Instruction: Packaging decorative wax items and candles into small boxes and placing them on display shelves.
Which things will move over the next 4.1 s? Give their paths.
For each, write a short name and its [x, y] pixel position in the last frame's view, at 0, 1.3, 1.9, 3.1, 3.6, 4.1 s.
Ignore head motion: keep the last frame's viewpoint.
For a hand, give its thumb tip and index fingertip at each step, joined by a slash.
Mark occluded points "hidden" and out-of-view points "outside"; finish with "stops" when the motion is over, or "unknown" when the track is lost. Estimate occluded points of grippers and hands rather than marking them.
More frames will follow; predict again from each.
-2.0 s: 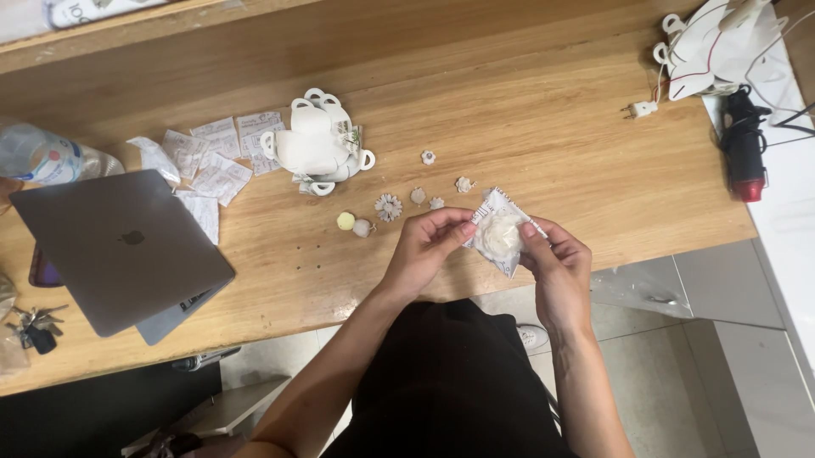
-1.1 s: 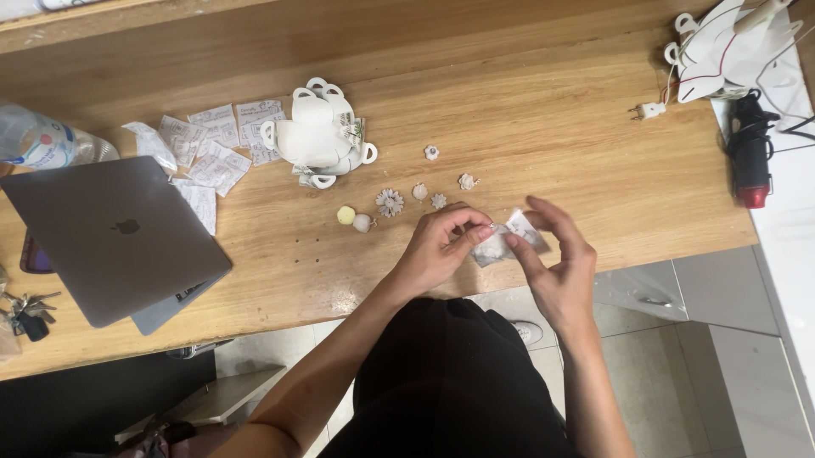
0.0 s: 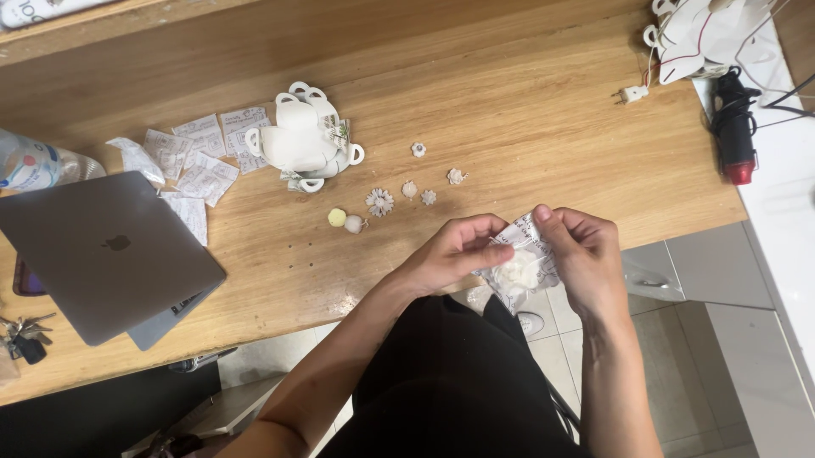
plastic packet with cream wax flower: [520, 263] [505, 234] [490, 238] [514, 244] [429, 255] [443, 242]
white and green petal-fold paper box: [294, 136] [294, 136] [294, 136] [242, 146] [445, 212] [441, 236]
left hand: [509, 251]/[517, 246] [479, 210]/[490, 202] [485, 219]/[487, 214] [202, 133]/[196, 129] [399, 207]/[390, 214] [428, 242]/[405, 216]
right hand: [543, 209]/[529, 233] [542, 235]/[545, 225] [510, 220]/[500, 215] [526, 246]/[531, 225] [443, 251]/[448, 225] [442, 244]/[455, 226]

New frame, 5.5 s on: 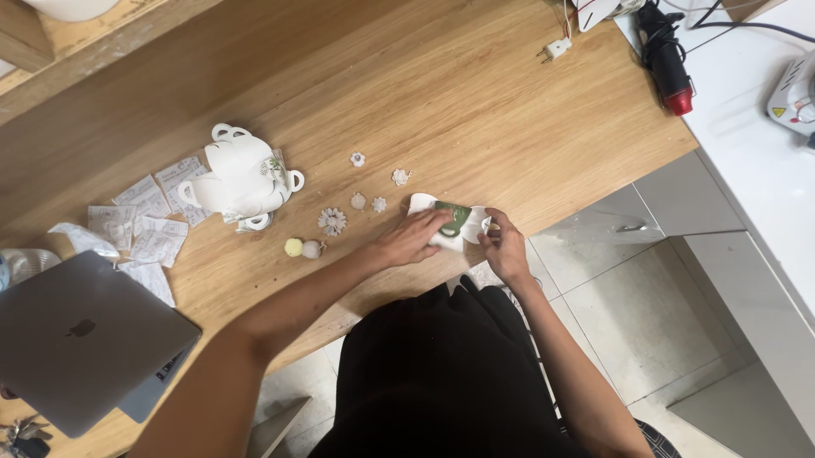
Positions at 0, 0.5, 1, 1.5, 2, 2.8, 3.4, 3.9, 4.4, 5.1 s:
white and green petal-fold paper box: [448, 223] [464, 218] [461, 214] [456, 213] [461, 214] [463, 216] [471, 224] [484, 223] [629, 315] outside
left hand: [438, 260]/[451, 220] [450, 219]/[454, 213] [450, 217]/[455, 211] [453, 222]/[461, 205] [449, 219]/[452, 198] [456, 224]/[459, 209] [457, 222]/[465, 222] [470, 224]/[476, 221] [609, 351]/[624, 276] [717, 450]/[762, 384]
right hand: [480, 235]/[489, 210] [471, 232]/[481, 204] [471, 214]/[469, 205] [464, 218]/[462, 210] [470, 217]/[469, 211] [477, 225]/[471, 214] [478, 230]/[479, 222] [489, 231]/[504, 216] [631, 340]/[646, 295] outside

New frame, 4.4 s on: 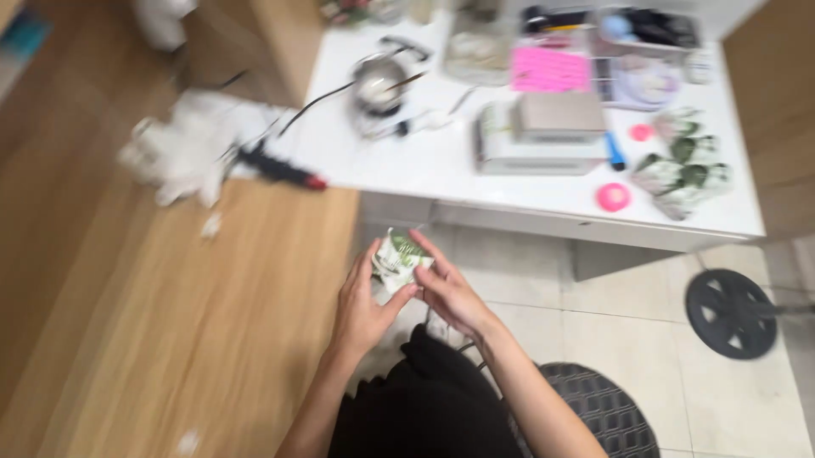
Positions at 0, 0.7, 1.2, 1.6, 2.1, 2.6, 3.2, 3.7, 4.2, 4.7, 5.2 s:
white and green petal-fold paper box: [401, 260] [789, 267] [772, 282] hidden hidden hidden hidden hidden hidden hidden hidden
white four-petal paper box blank: outside outside outside outside outside outside outside outside outside [272, 269] [299, 284]
white four-petal paper box blank: hidden hidden hidden hidden hidden hidden [72, 453] [117, 396] stops
left hand: [416, 291]/[376, 241] [519, 281]/[505, 220] [398, 249]/[388, 239] [321, 328]/[295, 292] [196, 442]/[168, 435] [85, 417]/[82, 423] outside outside [198, 350]/[206, 350] [242, 344]/[244, 330] [138, 422]/[97, 422]
right hand: [417, 272]/[412, 235] [771, 273]/[802, 274] [747, 309]/[768, 329] [426, 268]/[432, 241] [434, 276]/[442, 271] [401, 281]/[403, 274] [379, 293]/[381, 281] [374, 295]/[375, 282] [311, 275]/[309, 268] [352, 263]/[354, 256] [368, 268]/[369, 233]

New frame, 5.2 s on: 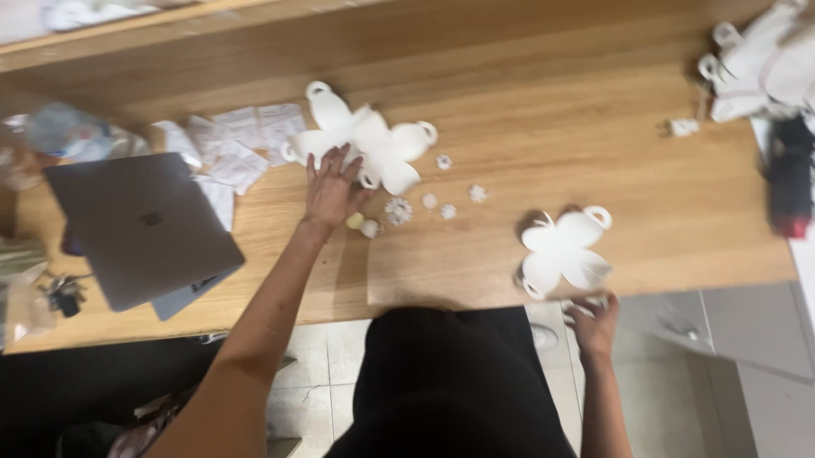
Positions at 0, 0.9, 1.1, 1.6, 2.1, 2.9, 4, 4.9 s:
printed white plastic sachet: [236, 167] [383, 200] [522, 288] [549, 359] [428, 357] [320, 343] [387, 343] [419, 376]
large pale wax daisy: [397, 210] [397, 210] [397, 210] [397, 210] [397, 210] [418, 221] [433, 311] hidden
left hand: [366, 190]/[354, 160] [360, 219]/[365, 208] [485, 296]/[493, 299] [532, 328]/[543, 315] [425, 337]/[436, 322] [325, 324]/[331, 305] [400, 332]/[414, 306] [419, 307]/[435, 293]
right hand: [569, 310]/[607, 293] [578, 285]/[572, 274] [542, 291]/[558, 255] [573, 332]/[594, 315] [484, 317]/[488, 318] [415, 244]/[420, 208] [421, 337]/[442, 303] [493, 337]/[487, 326]

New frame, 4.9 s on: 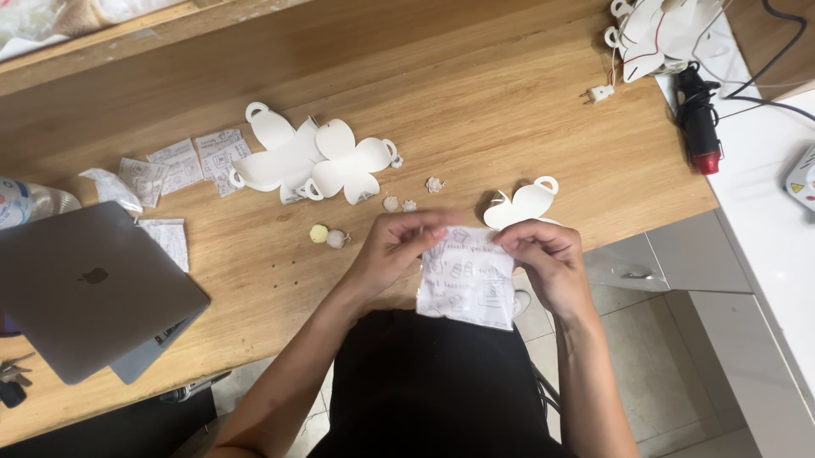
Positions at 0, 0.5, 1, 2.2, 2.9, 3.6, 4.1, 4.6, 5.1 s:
printed white plastic sachet: [466, 276] [460, 241] [480, 251] [485, 252] [469, 259] [462, 271] [473, 260] [444, 224] [438, 211]
left hand: [440, 233]/[453, 215] [438, 229]/[449, 198] [451, 228]/[464, 205] [467, 257]/[474, 209] [450, 237]/[462, 228] [445, 285]/[456, 261] [457, 263]/[457, 248] [434, 221]/[420, 195] [430, 221]/[402, 184]
right hand: [511, 242]/[504, 233] [495, 237]/[499, 213] [500, 226]/[497, 217] [496, 229]/[503, 197] [492, 242]/[488, 229] [454, 293]/[461, 265] [466, 268]/[471, 244] [450, 221]/[455, 219] [439, 215]/[454, 219]

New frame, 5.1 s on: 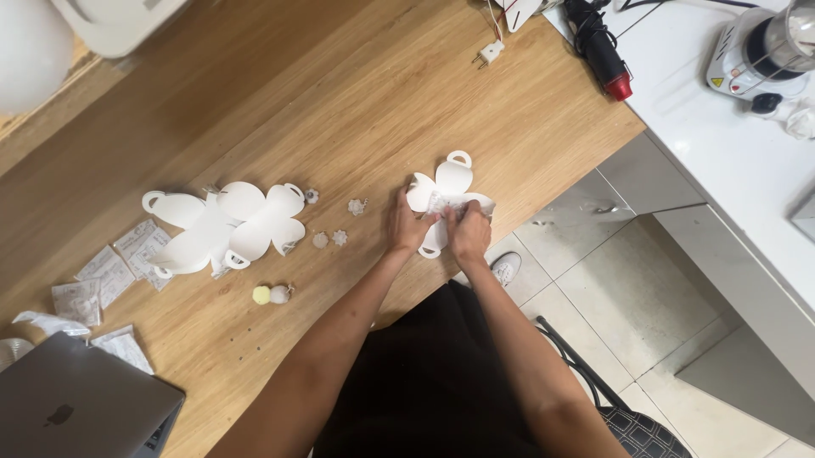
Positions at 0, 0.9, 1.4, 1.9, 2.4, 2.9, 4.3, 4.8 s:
printed white plastic sachet: [448, 206] [450, 201] [439, 195] [447, 190] [481, 207] [483, 212] [489, 254] [490, 236]
left hand: [442, 218]/[406, 185] [436, 207]/[408, 178] [441, 223]/[428, 207] [423, 189]/[433, 192] [452, 190]/[444, 182] [475, 224]/[475, 197] [486, 268]/[497, 205] [479, 235]/[484, 203]
right hand: [450, 209]/[466, 211] [456, 225]/[461, 206] [446, 208]/[470, 191] [455, 216]/[455, 189] [482, 213]/[470, 200] [478, 217]/[488, 193] [505, 234]/[497, 221] [477, 248]/[479, 226]

